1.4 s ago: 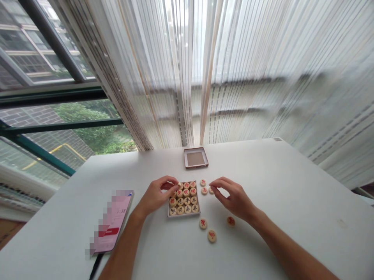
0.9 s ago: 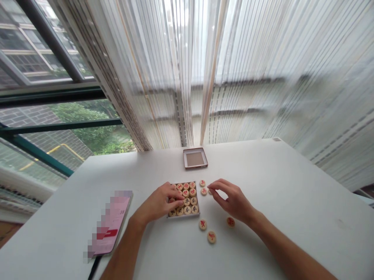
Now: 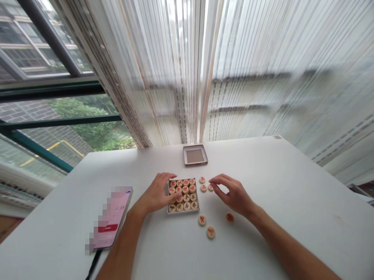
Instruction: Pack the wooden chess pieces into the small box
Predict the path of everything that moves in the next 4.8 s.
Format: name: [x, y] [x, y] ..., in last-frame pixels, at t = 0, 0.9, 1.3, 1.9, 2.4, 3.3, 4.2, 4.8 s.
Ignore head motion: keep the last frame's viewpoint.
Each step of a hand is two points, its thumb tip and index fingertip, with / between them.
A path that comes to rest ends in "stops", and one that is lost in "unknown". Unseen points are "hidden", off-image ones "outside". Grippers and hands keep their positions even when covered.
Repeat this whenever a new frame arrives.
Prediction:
round wooden chess piece with red character: [211, 233] [211, 233] [211, 233] [211, 233] [210, 233] [206, 194] [176, 183] [174, 192]
left hand: [180, 193]/[178, 178] [181, 194]/[179, 178] [182, 196]/[181, 180] [179, 187]/[179, 176] [175, 179]/[177, 175] [195, 196]/[195, 191] [175, 186]/[177, 182] [186, 200]/[184, 195]
right hand: [214, 185]/[210, 185] [208, 193]/[203, 192] [200, 208]/[197, 210] [220, 178]/[217, 178] [212, 231]/[210, 220] [210, 201]/[206, 195] [208, 197]/[202, 189] [207, 196]/[201, 190]

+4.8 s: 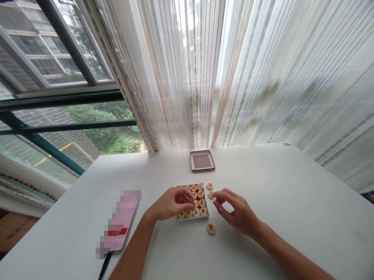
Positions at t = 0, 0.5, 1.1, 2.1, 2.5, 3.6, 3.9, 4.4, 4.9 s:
round wooden chess piece with red character: [183, 197] [182, 206] [180, 213] stops
round wooden chess piece with red character: [211, 229] [211, 229] [211, 229] [211, 229] [211, 228] [219, 192] [212, 195] [209, 202] [208, 202]
left hand: [195, 206]/[193, 201] [184, 207]/[183, 203] [181, 213]/[182, 212] [181, 194]/[173, 197] [185, 188]/[183, 184] [189, 192]/[187, 184] [205, 199]/[203, 194] [208, 201]/[208, 201] [208, 204]/[210, 198]
right hand: [217, 203]/[210, 197] [220, 199]/[214, 196] [221, 198]/[216, 196] [226, 189]/[227, 193] [213, 230]/[217, 217] [222, 197]/[215, 192] [217, 202]/[213, 196] [214, 209]/[208, 201] [213, 208]/[211, 201]

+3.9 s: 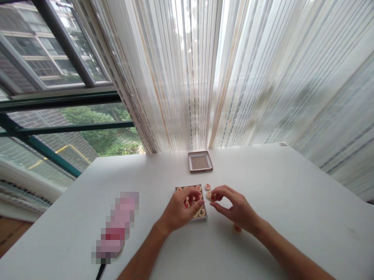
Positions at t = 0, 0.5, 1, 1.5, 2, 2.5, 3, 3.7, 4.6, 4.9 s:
round wooden chess piece with red character: [210, 196] [206, 203] [206, 203] [188, 188] [188, 190] [190, 190] [206, 204] [206, 202] [202, 199] [189, 187]
left hand: [202, 200]/[200, 196] [205, 202]/[206, 202] [206, 205]/[208, 199] [190, 193]/[190, 184] [189, 194]/[187, 188] [191, 195]/[190, 187] [206, 209]/[206, 199] [209, 210]/[208, 199] [201, 204]/[205, 196] [188, 190]/[191, 185]
right hand: [214, 203]/[211, 197] [211, 210]/[205, 202] [211, 209]/[209, 203] [217, 200]/[217, 203] [220, 194]/[223, 199] [219, 196]/[221, 202] [214, 208]/[210, 200] [209, 204]/[210, 203] [210, 201]/[211, 202] [213, 197]/[212, 199]

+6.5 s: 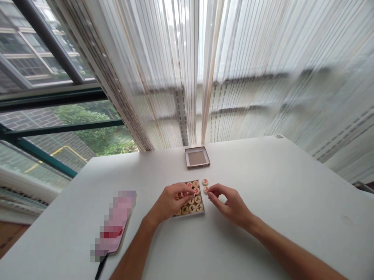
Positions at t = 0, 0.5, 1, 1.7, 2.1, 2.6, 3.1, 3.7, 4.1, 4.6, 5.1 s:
round wooden chess piece with red character: [235, 221] [235, 221] [235, 221] [235, 221] [235, 221] [235, 221] [235, 221] [235, 221] [235, 221] [235, 221] [216, 197]
left hand: [195, 197]/[196, 193] [196, 202]/[197, 202] [192, 197]/[194, 188] [189, 193]/[191, 181] [180, 204]/[180, 179] [180, 199]/[182, 181] [191, 195]/[193, 186] [187, 197]/[198, 191] [184, 190]/[194, 180] [183, 184]/[188, 180] [184, 186]/[185, 178]
right hand: [209, 194]/[207, 195] [210, 194]/[207, 194] [212, 192]/[210, 193] [215, 186]/[214, 188] [216, 187]/[214, 188] [215, 187]/[214, 188] [214, 188]/[213, 190] [214, 189]/[212, 191] [218, 188]/[221, 193] [242, 229]/[238, 215] [221, 203]/[217, 198]

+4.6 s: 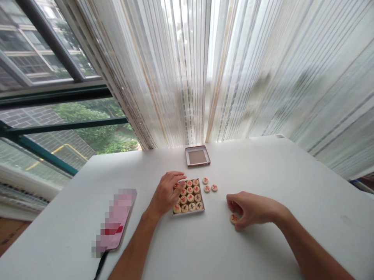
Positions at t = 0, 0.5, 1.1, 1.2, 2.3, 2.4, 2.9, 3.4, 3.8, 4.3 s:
round wooden chess piece with red character: [234, 219] [216, 194] [205, 196] [205, 197] [192, 188] [188, 184] [189, 183] [194, 189] [197, 194] [197, 194]
left hand: [183, 182]/[188, 178] [183, 184]/[185, 176] [203, 199]/[203, 194] [204, 198]/[202, 194] [194, 191]/[193, 185] [191, 188]/[188, 184] [188, 184]/[189, 178] [195, 190]/[196, 187] [198, 197]/[200, 195] [197, 196]/[198, 195]
right hand: [241, 227]/[237, 213] [221, 201]/[217, 196] [205, 202]/[204, 196] [206, 202]/[205, 197] [210, 197]/[205, 191] [211, 196]/[205, 190] [211, 195]/[205, 191] [215, 187]/[210, 185] [217, 182]/[214, 182] [216, 184]/[213, 183]

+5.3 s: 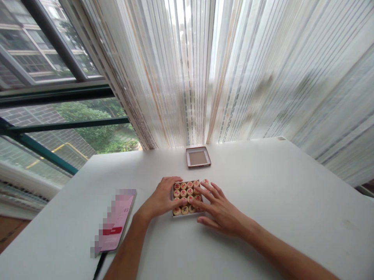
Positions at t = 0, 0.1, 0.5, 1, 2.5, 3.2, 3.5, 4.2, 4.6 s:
small square box of chess pieces: [188, 198] [188, 198] [188, 198] [188, 198] [188, 198] [188, 198] [188, 198] [194, 206] [195, 208]
round wooden chess piece with red character: hidden hidden hidden hidden [215, 185] [215, 185] [216, 184] [211, 188] [205, 199]
left hand: [184, 201]/[183, 181] [183, 197]/[182, 180] [178, 206]/[179, 182] [185, 198]/[185, 181] [196, 204]/[195, 181] [185, 200]/[183, 176] [182, 198]/[180, 177] [190, 191]/[190, 189] [200, 195]/[200, 189]
right hand: [200, 220]/[191, 201] [201, 219]/[192, 201] [202, 217]/[194, 199] [207, 203]/[201, 188] [217, 189]/[210, 182] [216, 188]/[210, 181] [217, 187]/[211, 179] [213, 194]/[208, 185] [207, 205]/[207, 197]

